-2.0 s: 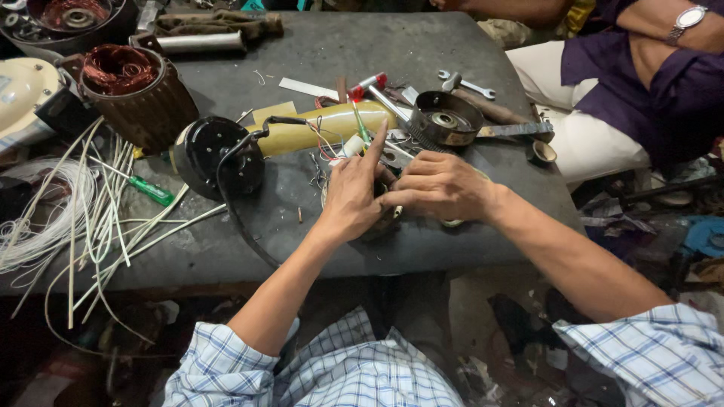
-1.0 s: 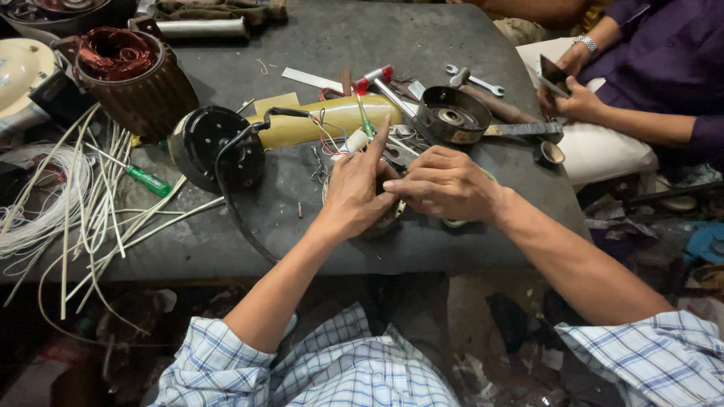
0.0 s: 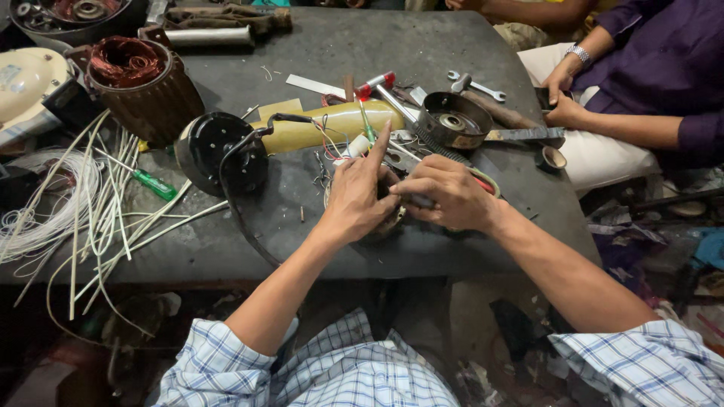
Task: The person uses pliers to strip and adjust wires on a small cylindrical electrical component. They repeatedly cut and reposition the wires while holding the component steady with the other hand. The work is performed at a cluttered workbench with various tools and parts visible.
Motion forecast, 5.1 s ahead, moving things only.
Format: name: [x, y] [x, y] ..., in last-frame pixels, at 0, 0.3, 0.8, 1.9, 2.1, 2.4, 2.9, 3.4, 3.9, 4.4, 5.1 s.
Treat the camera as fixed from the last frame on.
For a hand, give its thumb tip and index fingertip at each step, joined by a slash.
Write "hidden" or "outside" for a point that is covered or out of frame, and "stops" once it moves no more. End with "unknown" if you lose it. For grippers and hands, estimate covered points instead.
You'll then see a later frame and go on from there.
right hand: [408, 208]/[397, 186] [406, 205]/[408, 179] [407, 209]/[400, 187] [402, 205]/[399, 195] [412, 209]/[409, 183] [405, 209]/[400, 191] [408, 206]/[410, 183] [408, 210]/[400, 196] [408, 211]/[414, 193] [408, 210]/[405, 195] [407, 208]/[414, 188]

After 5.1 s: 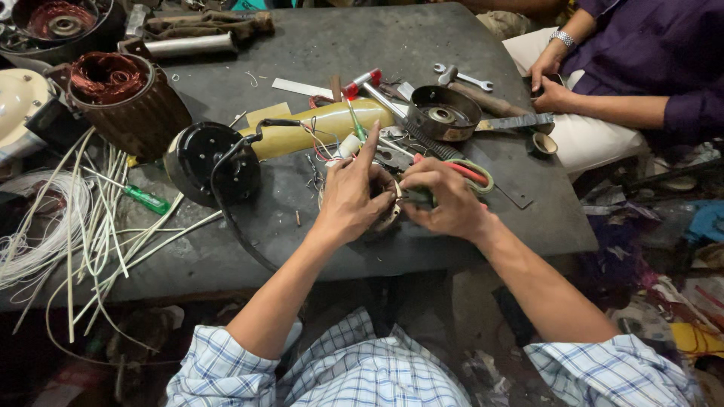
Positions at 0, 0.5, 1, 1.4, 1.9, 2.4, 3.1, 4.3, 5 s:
right hand: [402, 203]/[408, 183] [403, 201]/[399, 184] [398, 204]/[404, 186] [400, 203]/[410, 184] [403, 204]/[397, 187] [403, 208]/[393, 192] [406, 207]/[390, 194] [399, 204]/[405, 188] [404, 210]/[399, 194]

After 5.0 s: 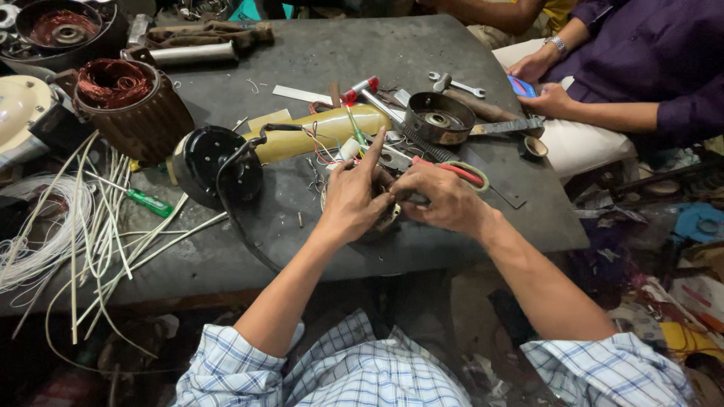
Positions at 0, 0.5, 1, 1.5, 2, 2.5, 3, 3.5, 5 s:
right hand: [403, 208]/[398, 191] [403, 206]/[406, 196] [399, 210]/[414, 196] [401, 207]/[415, 197] [402, 211]/[404, 196] [401, 210]/[407, 187] stops

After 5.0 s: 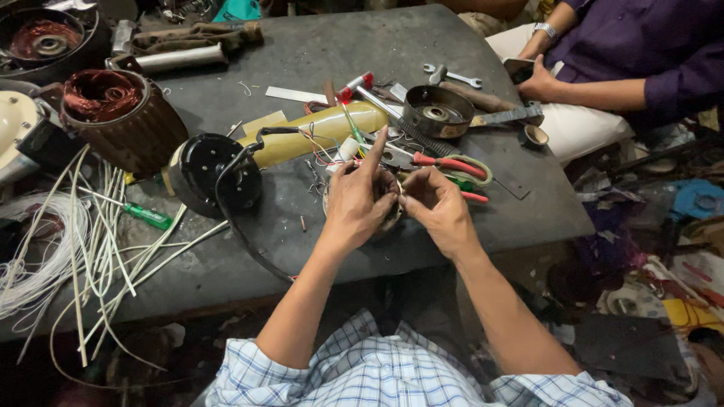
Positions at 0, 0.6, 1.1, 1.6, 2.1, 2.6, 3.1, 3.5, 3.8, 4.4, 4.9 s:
right hand: [402, 201]/[406, 186] [400, 208]/[406, 191] [399, 207]/[396, 188] [399, 212]/[409, 191] [401, 204]/[405, 194] [398, 198]/[405, 192] [396, 199]/[405, 191] [407, 197]/[407, 192] [403, 207]/[405, 186] [407, 217]/[397, 202] [402, 212]/[407, 193]

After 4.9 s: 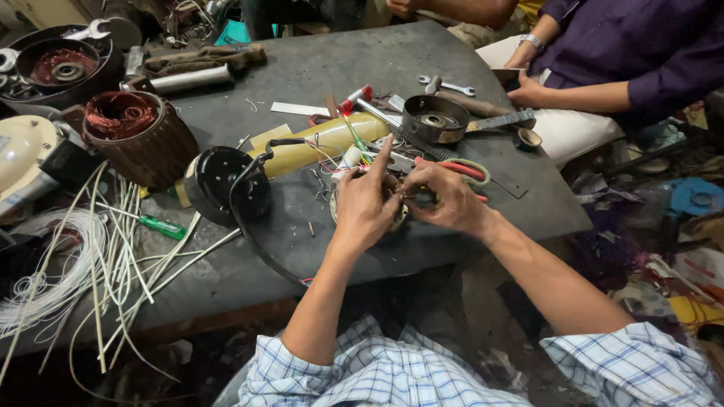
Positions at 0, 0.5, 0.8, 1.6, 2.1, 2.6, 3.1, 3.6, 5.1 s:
right hand: [407, 206]/[411, 186] [407, 205]/[417, 194] [413, 206]/[414, 189] [405, 210]/[409, 202] [411, 208]/[416, 197] [416, 204]/[416, 195] [419, 193]/[421, 178] [407, 199]/[409, 186] [408, 205]/[414, 185]

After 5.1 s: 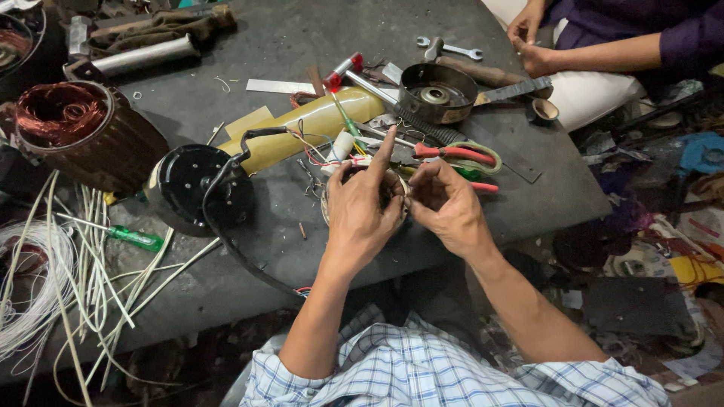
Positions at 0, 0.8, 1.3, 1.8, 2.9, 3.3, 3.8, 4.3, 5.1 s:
small round motor stator with wires: [364, 201] [365, 205] [369, 211] [367, 208] [368, 212] [370, 214] stops
right hand: [408, 205]/[415, 181] [421, 197]/[420, 182] [413, 198]/[412, 187] [416, 200]/[414, 186] [418, 211]/[408, 203] [411, 204]/[409, 197] [409, 201]/[409, 203] [409, 199]/[414, 194] [409, 200]/[405, 185]

